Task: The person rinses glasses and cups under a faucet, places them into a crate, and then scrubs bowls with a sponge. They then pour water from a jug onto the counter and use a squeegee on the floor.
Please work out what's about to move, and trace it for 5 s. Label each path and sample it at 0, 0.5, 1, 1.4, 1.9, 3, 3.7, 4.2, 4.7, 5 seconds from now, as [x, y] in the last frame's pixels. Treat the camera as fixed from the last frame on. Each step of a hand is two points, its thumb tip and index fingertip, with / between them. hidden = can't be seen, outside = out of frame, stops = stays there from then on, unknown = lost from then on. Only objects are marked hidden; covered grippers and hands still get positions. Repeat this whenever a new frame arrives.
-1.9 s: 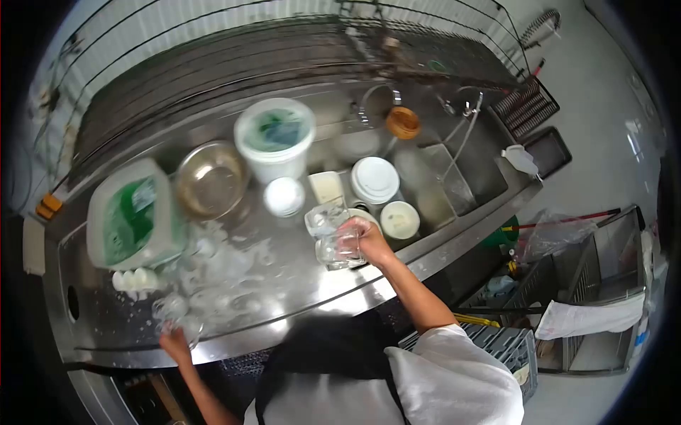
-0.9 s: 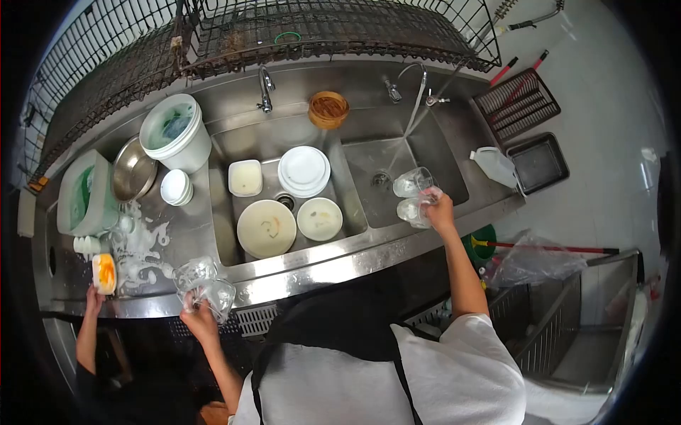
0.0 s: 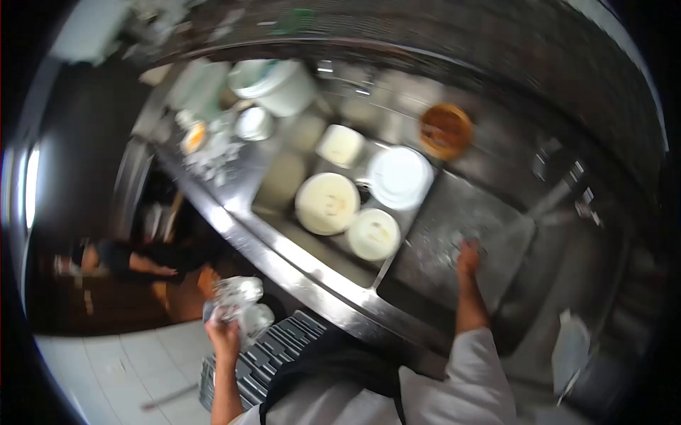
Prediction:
bunch of clear drinking glasses: [464, 251] [457, 238] [455, 244] [456, 257] [468, 247] [354, 243] [310, 173] [461, 288] [475, 255] [475, 238]
bunch of clear drinking glasses: [240, 304] [242, 316] [250, 313] [245, 317] [249, 322] [334, 204] [325, 166] [338, 171] [404, 280] [412, 289]
left hand: [234, 323]/[233, 310] [237, 330]/[237, 320] [245, 322]/[245, 315] [241, 327]/[242, 320] [243, 333]/[242, 325] [333, 212]/[336, 206] [325, 179]/[328, 171] [332, 176]/[341, 168] [403, 288]/[401, 284] [411, 297]/[411, 291]
right hand: [462, 249]/[466, 241] [461, 246]/[460, 241] [450, 254]/[448, 245] [453, 265]/[451, 258] [470, 253]/[471, 246] [369, 261]/[363, 238] [317, 185]/[325, 170] [461, 301]/[478, 291] [478, 253]/[481, 243] [482, 246]/[484, 233]

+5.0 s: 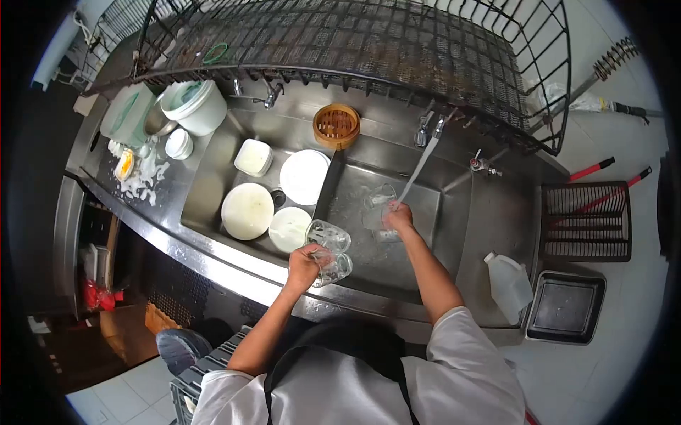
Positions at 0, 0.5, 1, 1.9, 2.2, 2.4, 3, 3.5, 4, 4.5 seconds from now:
bunch of clear drinking glasses: [381, 210] [389, 208] [372, 197] [378, 192] [387, 195] [431, 219] [446, 265] [411, 243] [393, 209] [372, 204]
bunch of clear drinking glasses: [329, 252] [337, 250] [342, 255] [365, 235] [391, 210] [408, 193] [428, 192] [394, 207] [352, 249] [354, 255]
left hand: [330, 259]/[328, 254] [338, 257]/[334, 253] [342, 262]/[340, 256] [367, 234]/[363, 229] [411, 220]/[412, 211] [417, 206]/[416, 196] [428, 191]/[430, 185] [383, 218]/[391, 213] [349, 257]/[355, 250] [355, 265]/[359, 259]
right hand: [388, 216]/[388, 205] [398, 212]/[392, 204] [386, 203]/[377, 194] [385, 202]/[384, 188] [404, 204]/[403, 190] [449, 229]/[447, 218] [454, 286]/[459, 266] [415, 250]/[420, 239] [399, 216]/[396, 207] [386, 210]/[373, 206]

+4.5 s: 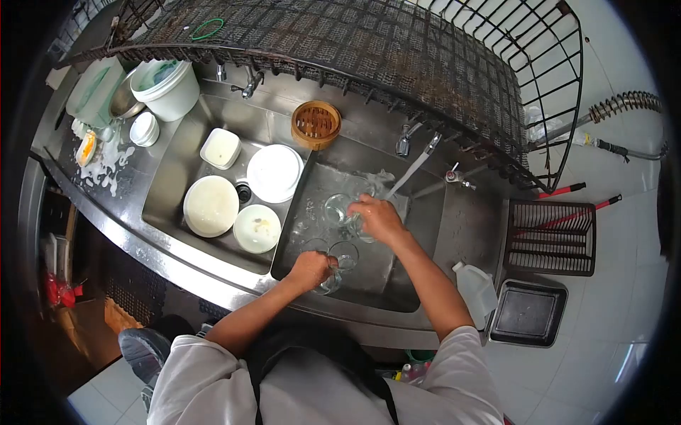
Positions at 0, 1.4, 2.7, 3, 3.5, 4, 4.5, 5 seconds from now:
bunch of clear drinking glasses: [352, 212] [365, 194] [423, 253] [443, 280] [416, 277] [420, 288] [415, 287] [410, 283]
bunch of clear drinking glasses: [330, 262] [332, 258] [369, 208] [386, 210] [370, 196] [393, 197] [383, 203] [406, 201]
left hand: [330, 273]/[335, 267] [330, 268]/[335, 262] [370, 212]/[371, 204] [382, 205]/[389, 205] [369, 191]/[365, 190] [385, 205]/[390, 201] [379, 210]/[386, 207] [394, 198]/[397, 198]
right hand: [366, 219]/[353, 215] [380, 198]/[371, 191] [436, 259]/[435, 246] [436, 286]/[438, 272] [426, 295]/[427, 279] [427, 299]/[432, 289] [427, 297]/[432, 287] [423, 294]/[428, 282]

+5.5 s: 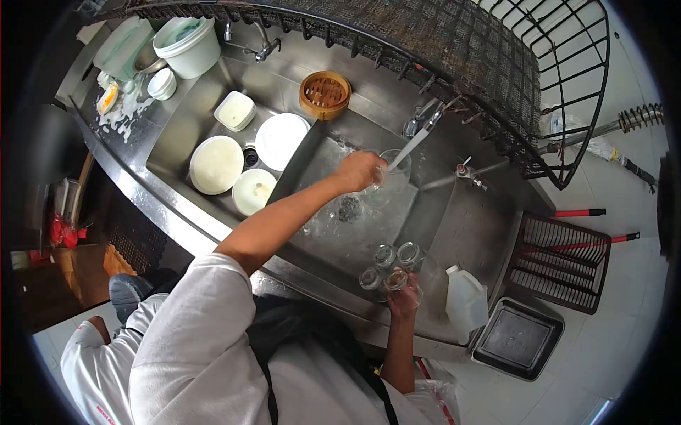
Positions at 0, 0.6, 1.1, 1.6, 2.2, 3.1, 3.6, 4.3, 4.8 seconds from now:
bunch of clear drinking glasses: [392, 269] [391, 267] [373, 253] [364, 219] [363, 195] [405, 207] [253, 266] [115, 311] [104, 326]
bunch of clear drinking glasses: [383, 172] [407, 183] [397, 189] [324, 208] [309, 238] [321, 216] [98, 314] [176, 422] outside
left hand: [377, 179]/[379, 172] [404, 186]/[406, 176] [383, 190]/[385, 193] [329, 216]/[332, 210] [308, 246]/[311, 239] [315, 225]/[326, 217] [106, 323]/[104, 313] [181, 424]/[179, 423] outside
right hand: [401, 284]/[408, 273] [399, 280]/[405, 270] [379, 265]/[386, 258] [371, 215]/[368, 206] [373, 199]/[364, 190] [383, 227]/[395, 215] [188, 228]/[188, 201] [113, 311]/[112, 306] [104, 322]/[99, 322]

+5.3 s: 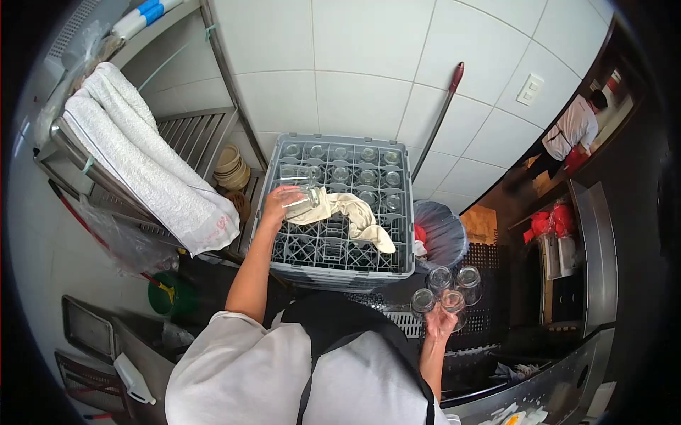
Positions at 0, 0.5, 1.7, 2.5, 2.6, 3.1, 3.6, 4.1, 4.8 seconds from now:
bunch of clear drinking glasses: [447, 292] [452, 301] [452, 309] [446, 308] [447, 307] [451, 316] [448, 306] [448, 289] [433, 273]
bunch of clear drinking glasses: [298, 193] [290, 198] [282, 200] [289, 177] [299, 151] [347, 13] [329, 105] [323, 191] [313, 213]
cream cloth: [343, 209] [343, 209] [343, 209] [345, 209] [346, 204] [358, 92] [350, 147] stops
left hand: [300, 195]/[297, 187] [294, 200]/[291, 193] [282, 198]/[283, 195] [286, 174]/[288, 172] [294, 147]/[298, 145] [335, 2]/[343, 2] [321, 98]/[324, 99] [309, 186]/[314, 184] [305, 222]/[301, 213]
right hand: [441, 308]/[456, 292] [446, 316]/[456, 303] [443, 323]/[455, 313] [437, 321]/[453, 312] [438, 323]/[454, 313] [442, 328]/[456, 320] [441, 321]/[454, 312] [444, 304]/[457, 292] [429, 288]/[443, 274]

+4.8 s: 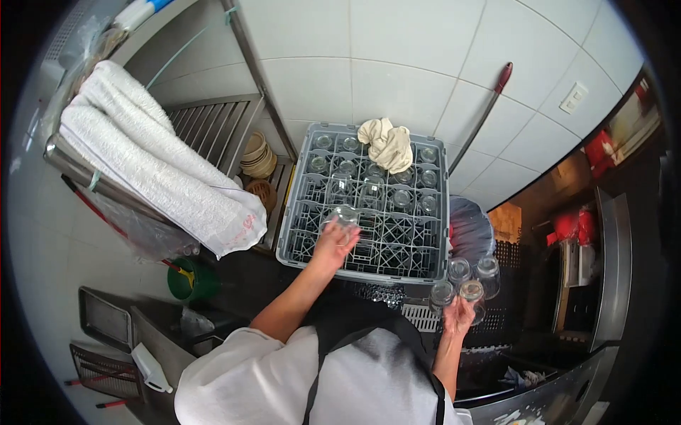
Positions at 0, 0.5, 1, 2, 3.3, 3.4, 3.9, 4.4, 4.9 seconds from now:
bunch of clear drinking glasses: [465, 285] [409, 228] [404, 239] [361, 229] [387, 227] stops
bunch of clear drinking glasses: [345, 209] [331, 187] [332, 187] [346, 188] stops
left hand: [339, 224]/[333, 213] [300, 177]/[313, 152] [310, 210]/[319, 181] [350, 241]/[354, 225] [367, 234]/[361, 221] [362, 228]/[356, 218] [344, 207]/[339, 200] [317, 191]/[308, 186] [349, 205]/[340, 198]
right hand: [460, 300]/[474, 286] [413, 242]/[422, 234] [407, 249]/[419, 244] [362, 244]/[369, 225] [398, 241]/[407, 241] [399, 240]/[406, 242] [424, 245]/[433, 245] [424, 244]/[430, 247] [497, 362]/[496, 362]

